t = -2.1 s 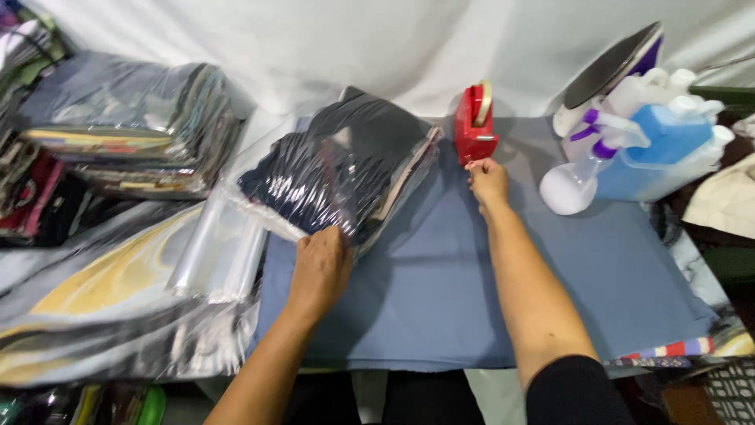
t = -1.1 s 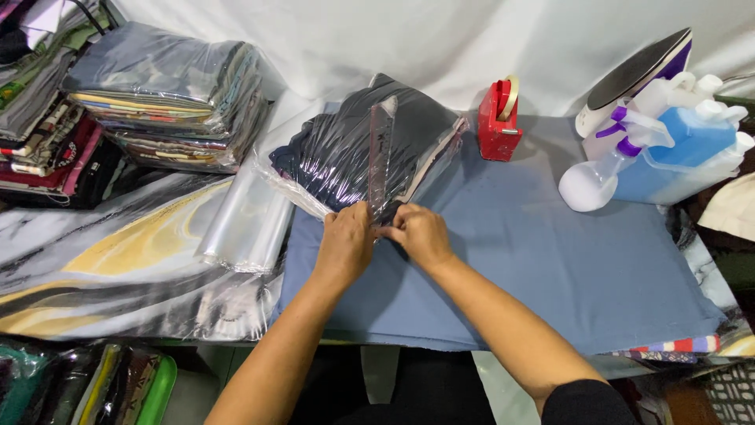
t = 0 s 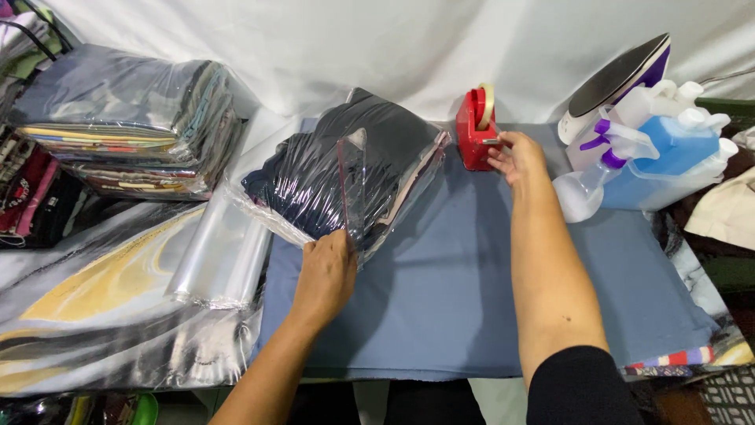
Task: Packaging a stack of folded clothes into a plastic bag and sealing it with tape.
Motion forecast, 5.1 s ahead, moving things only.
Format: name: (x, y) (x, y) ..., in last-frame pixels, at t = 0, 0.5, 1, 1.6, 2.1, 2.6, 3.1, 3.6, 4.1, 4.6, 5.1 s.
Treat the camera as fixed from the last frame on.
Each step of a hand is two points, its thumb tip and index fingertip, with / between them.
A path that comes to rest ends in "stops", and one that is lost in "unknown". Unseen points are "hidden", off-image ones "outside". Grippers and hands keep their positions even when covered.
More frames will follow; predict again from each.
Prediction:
clear plastic ruler: (353, 189) (349, 188) (346, 183) (359, 162) (361, 167) (358, 167) (351, 183) (348, 186) (346, 186) (356, 166) (362, 160)
right hand: (503, 136)/(502, 137) (484, 163)/(483, 164) (480, 173)/(480, 175) (369, 281)/(383, 273) (365, 252)/(392, 236) (360, 258)/(383, 242) (511, 130)/(505, 135) (503, 134)/(501, 137) (495, 158)/(494, 162) (483, 175)/(482, 178) (368, 266)/(374, 259)

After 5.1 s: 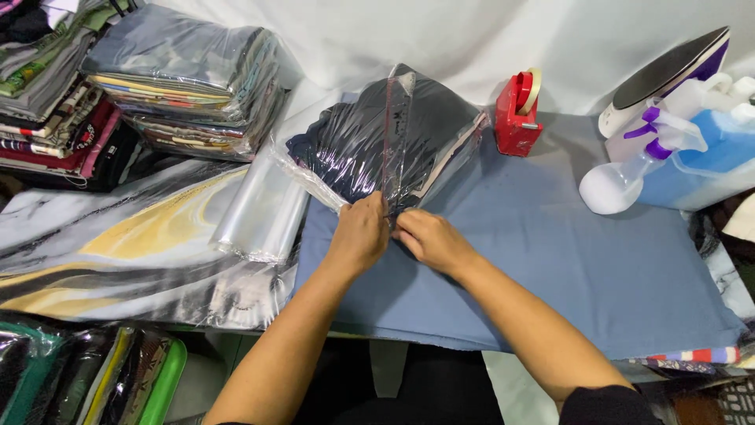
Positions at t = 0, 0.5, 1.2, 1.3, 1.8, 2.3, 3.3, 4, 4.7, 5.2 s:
clear plastic bag of dark folded clothes: (382, 141) (381, 142) (383, 142) (382, 143) (383, 147) (388, 153) (446, 143) stops
clear plastic ruler: (396, 136) (399, 139) (391, 144) (396, 150) (426, 126) (440, 194) (464, 194) (473, 201) (475, 253) (473, 274)
left hand: (384, 218)/(382, 210) (388, 221)/(382, 213) (401, 222)/(359, 177) (398, 222)/(361, 177) (399, 222)/(365, 180) (367, 202)/(331, 185) (406, 228)/(399, 226) (396, 223)/(385, 228) (398, 210)/(377, 210) (394, 220)/(393, 213)
right hand: (394, 239)/(401, 233) (394, 222)/(423, 206) (394, 203)/(391, 188) (388, 198)/(387, 199) (403, 173)/(405, 178) (439, 199)/(437, 208) (458, 203)/(456, 211) (466, 205)/(466, 200) (437, 242)/(439, 226) (422, 250)/(428, 245)

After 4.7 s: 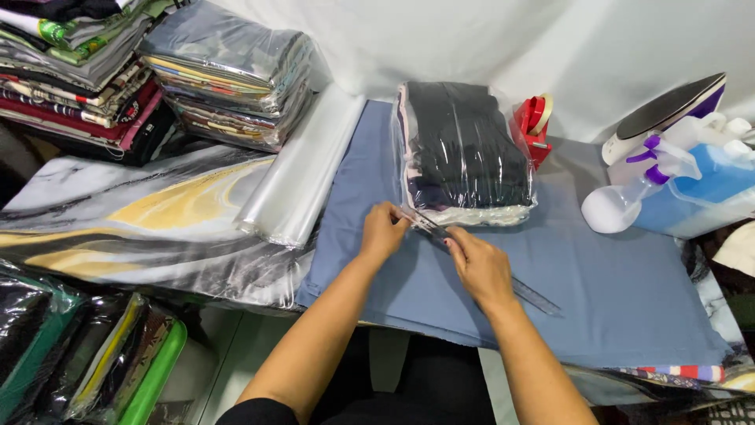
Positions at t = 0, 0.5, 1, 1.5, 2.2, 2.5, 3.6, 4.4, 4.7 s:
clear plastic ruler: (481, 262) (477, 284) (478, 291) (480, 292) (551, 263) stops
left hand: (412, 213)/(392, 212) (408, 223)/(407, 216) (404, 227)/(404, 218) (405, 230)/(407, 220) (405, 130)/(374, 128) (449, 153)/(399, 139) (450, 157)/(400, 141) stops
right hand: (448, 244)/(451, 230) (433, 252)/(439, 248) (423, 255)/(432, 248) (423, 253)/(430, 246) (543, 168)/(537, 158) (485, 145)/(508, 127) (482, 145)/(499, 134) stops

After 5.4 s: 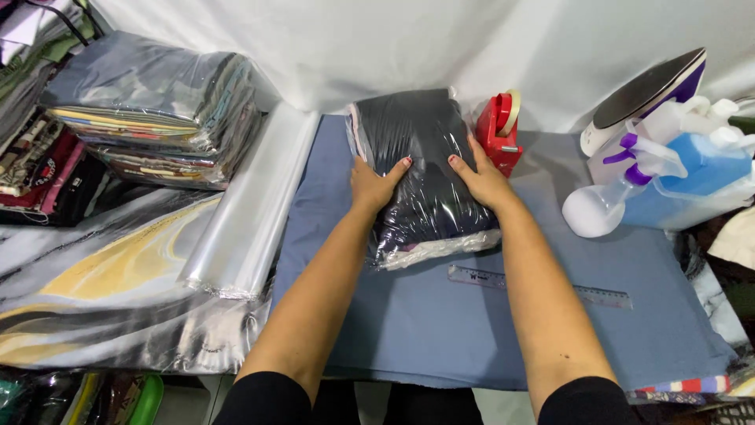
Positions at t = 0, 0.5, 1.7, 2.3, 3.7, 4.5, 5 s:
clear plastic bag of dark folded clothes: (421, 177) (421, 177) (422, 190) (415, 195) (416, 195) (425, 196) (430, 192)
left hand: (408, 163)/(357, 157) (400, 181)/(368, 163) (361, 129)/(335, 146) (397, 150)/(361, 154) (396, 152)/(363, 158) (399, 192)/(354, 171) (359, 245)/(346, 252)
right hand: (451, 158)/(472, 136) (460, 180)/(475, 166) (483, 135)/(477, 153) (444, 137)/(451, 161) (445, 138)/(443, 160) (463, 180)/(476, 167) (536, 240)/(540, 240)

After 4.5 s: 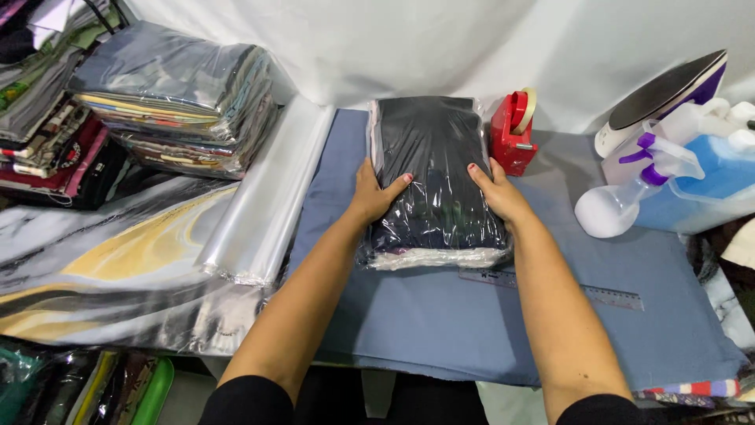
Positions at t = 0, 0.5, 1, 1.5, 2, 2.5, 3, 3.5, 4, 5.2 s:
clear plastic bag of dark folded clothes: (434, 183) (438, 177) (426, 170) (432, 169) (430, 169) (431, 170) (433, 171) (431, 172) (429, 174) (425, 179)
clear plastic ruler: (551, 289) (551, 289) (510, 288) (456, 211) (456, 211) (452, 211) (452, 211) (453, 210) (452, 210) (392, 193)
left hand: (409, 180)/(364, 158) (368, 227)/(355, 234) (370, 267)/(368, 260) (381, 264)/(373, 262) (383, 262)/(373, 261) (378, 264)/(377, 254) (394, 268)/(383, 264) (382, 272)/(360, 273) (385, 267)/(376, 261) (364, 268)/(361, 268)
right hand: (471, 168)/(485, 157) (542, 229)/(546, 229) (495, 297)/(493, 282) (429, 225)/(446, 218) (431, 228)/(445, 220) (430, 230)/(443, 221) (430, 229)/(444, 220) (430, 229)/(447, 219) (432, 229)/(447, 218) (379, 228)/(371, 241)

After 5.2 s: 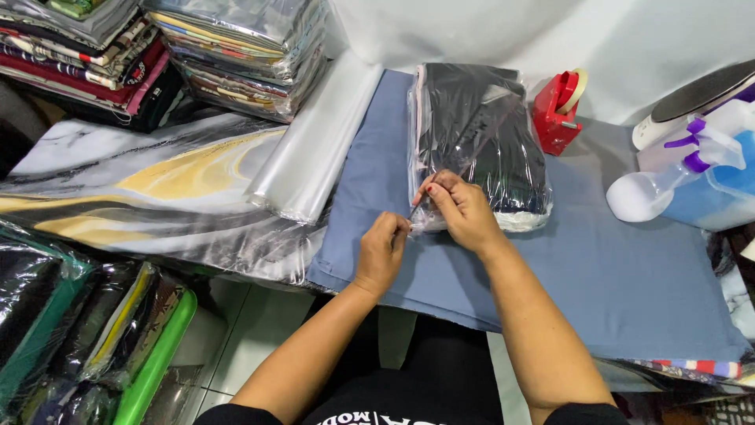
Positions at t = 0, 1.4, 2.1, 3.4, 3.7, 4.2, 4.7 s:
clear plastic ruler: (454, 153) (476, 161) (470, 156) (483, 167) (496, 175) (489, 184) (479, 182)
left hand: (405, 228)/(402, 227) (417, 230)/(414, 217) (406, 212)/(409, 207) (419, 211)/(421, 207) (415, 215)/(417, 210) (417, 227)/(420, 216) (425, 241)/(429, 220)
right hand: (431, 188)/(420, 200) (420, 216)/(434, 209) (417, 195)/(427, 200) (438, 216)/(431, 199) (438, 213)/(429, 203) (436, 225)/(431, 213) (425, 224)/(440, 211)

